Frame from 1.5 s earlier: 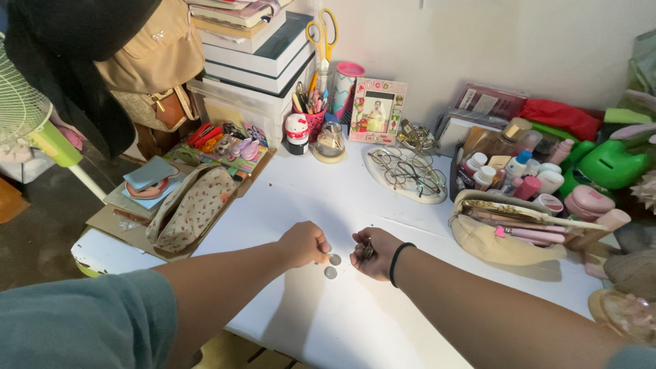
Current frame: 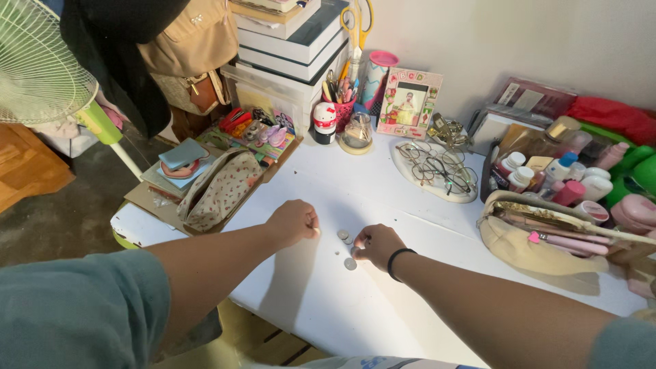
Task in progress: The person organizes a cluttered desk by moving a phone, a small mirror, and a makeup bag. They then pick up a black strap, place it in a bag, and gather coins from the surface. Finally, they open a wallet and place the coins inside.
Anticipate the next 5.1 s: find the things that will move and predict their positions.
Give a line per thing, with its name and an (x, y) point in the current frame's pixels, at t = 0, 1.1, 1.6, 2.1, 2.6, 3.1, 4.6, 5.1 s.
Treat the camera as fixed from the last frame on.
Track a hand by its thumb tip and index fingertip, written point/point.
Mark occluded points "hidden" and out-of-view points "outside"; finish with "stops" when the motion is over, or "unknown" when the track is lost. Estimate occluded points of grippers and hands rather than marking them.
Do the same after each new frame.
handful of coins: hidden hidden hidden hidden hidden (564, 306) outside outside
silver coin: (343, 235) (355, 236) (358, 243) (360, 231) hidden hidden hidden hidden
left hand: (316, 235)/(312, 228) (346, 242)/(344, 234) (343, 252)/(346, 240) (351, 239)/(358, 233) (421, 240)/(428, 249) (521, 253)/(528, 264) outside outside
right hand: (354, 256)/(359, 247) (349, 267)/(359, 263) (350, 274)/(354, 263) (355, 282)/(364, 276) (437, 254)/(446, 255) (570, 282)/(556, 280) outside outside

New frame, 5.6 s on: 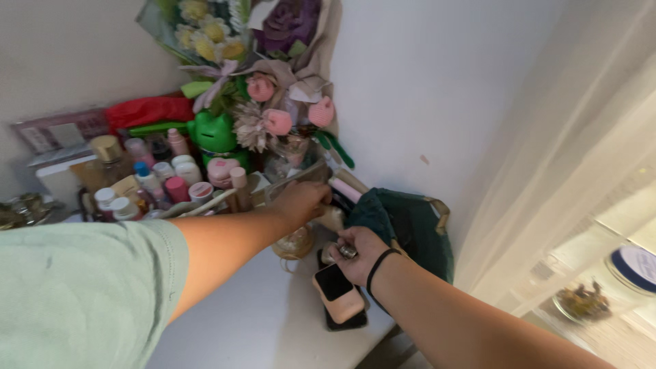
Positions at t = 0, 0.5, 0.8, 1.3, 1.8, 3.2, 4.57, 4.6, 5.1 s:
beige wallet: (330, 216) (246, 230) (170, 295) (117, 331) (98, 314) (139, 238) (141, 249) (145, 251) (163, 258)
handful of coins: (347, 251) (255, 259) (191, 321) (136, 360) outside hidden hidden hidden hidden
left hand: (322, 213)/(326, 201) (231, 226)/(223, 213) (133, 336)/(127, 293) outside (18, 320)/(37, 315) (79, 259)/(98, 250) (90, 259)/(116, 225) (89, 262)/(118, 227) (99, 276)/(118, 219)
right hand: (345, 231)/(346, 234) (235, 215)/(243, 227) (146, 278)/(158, 299) (83, 299)/(107, 354) (33, 327)/outside (116, 261)/(100, 261) (129, 273)/(117, 281) (134, 272)/(120, 280) (154, 278)/(139, 283)

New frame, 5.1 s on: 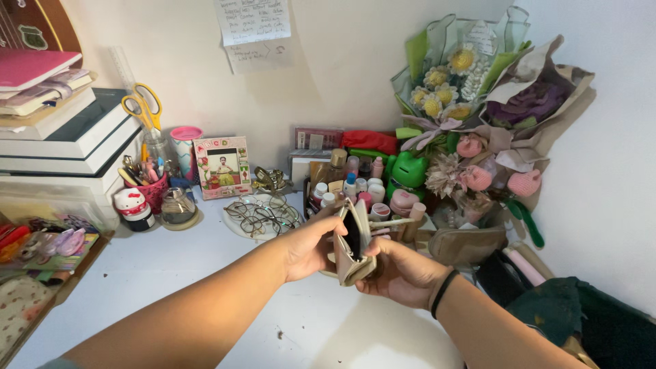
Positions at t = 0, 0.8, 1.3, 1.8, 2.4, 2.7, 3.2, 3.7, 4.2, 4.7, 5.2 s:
beige wallet: (354, 244) (340, 266) (341, 268) (339, 269) (345, 273) (342, 270) (346, 270) (338, 270) (339, 272) (343, 271) (344, 271)
handful of coins: hidden (367, 252) (360, 252) (352, 252) (370, 253) (379, 254) (357, 247) (350, 247) (352, 246) (352, 243) (352, 240)
left hand: (343, 231)/(353, 203) (338, 240)/(335, 228) (336, 244)/(337, 234) (335, 247)/(332, 228) (342, 247)/(341, 237) (338, 247)/(341, 235) (340, 245)/(343, 234) (336, 244)/(338, 234) (337, 246)/(338, 235) (339, 243)/(342, 236) (339, 240)/(342, 238)
right hand: (367, 248)/(352, 249) (359, 240)/(351, 237) (360, 240)/(353, 241) (363, 248)/(354, 244) (358, 255)/(351, 252) (370, 239)/(356, 239) (367, 244)/(358, 239) (361, 243)/(350, 240) (359, 243)/(348, 238) (360, 236)/(352, 233) (361, 239)/(352, 233)

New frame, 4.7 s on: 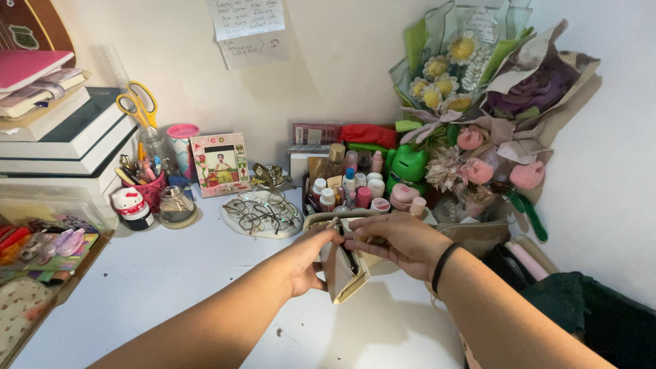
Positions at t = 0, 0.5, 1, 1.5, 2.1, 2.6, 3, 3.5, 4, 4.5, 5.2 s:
beige wallet: (345, 265) (347, 266) (348, 262) (347, 258) (348, 254) (352, 254) (351, 253) (355, 256) (357, 258) (357, 253) (351, 252)
handful of coins: (353, 238) (353, 235) (353, 232) (356, 230) (361, 226) (366, 222) (369, 219) hidden hidden hidden (361, 216)
left hand: (341, 238)/(344, 231) (341, 235)/(344, 233) (342, 231)/(346, 225) (344, 226)/(349, 220) (342, 212)/(349, 220) (344, 215)/(351, 222) (339, 208)/(349, 218) (346, 220)/(353, 222) (351, 214)/(358, 222) (346, 219)/(356, 223) (343, 213)/(352, 220)
right hand: (362, 230)/(353, 228) (363, 233)/(353, 228) (359, 229)/(350, 224) (363, 227)/(353, 221) (362, 222)/(350, 216) (363, 219)/(352, 214) (368, 217)/(355, 202) (362, 218)/(362, 220) (360, 216)/(364, 214) (362, 220)/(358, 213) (357, 219)/(354, 212)

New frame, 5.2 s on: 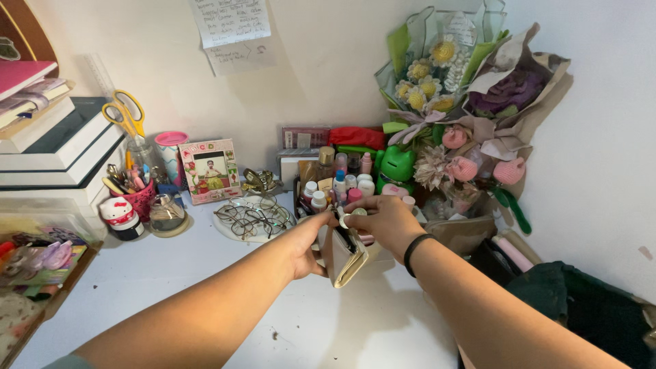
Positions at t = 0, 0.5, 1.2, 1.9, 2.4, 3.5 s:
beige wallet: (343, 253) (339, 253) (340, 250) (342, 249) (348, 246) (404, 271)
left hand: (334, 215)/(344, 222) (332, 218)/(339, 222) (330, 214)/(339, 220) (332, 213)/(340, 221) (336, 218)/(348, 220) (393, 257)/(397, 252)
right hand: (348, 220)/(345, 213) (344, 231)/(345, 217) (345, 226)/(347, 202) (341, 220)/(349, 202) (367, 205)/(361, 216) (427, 231)/(402, 247)

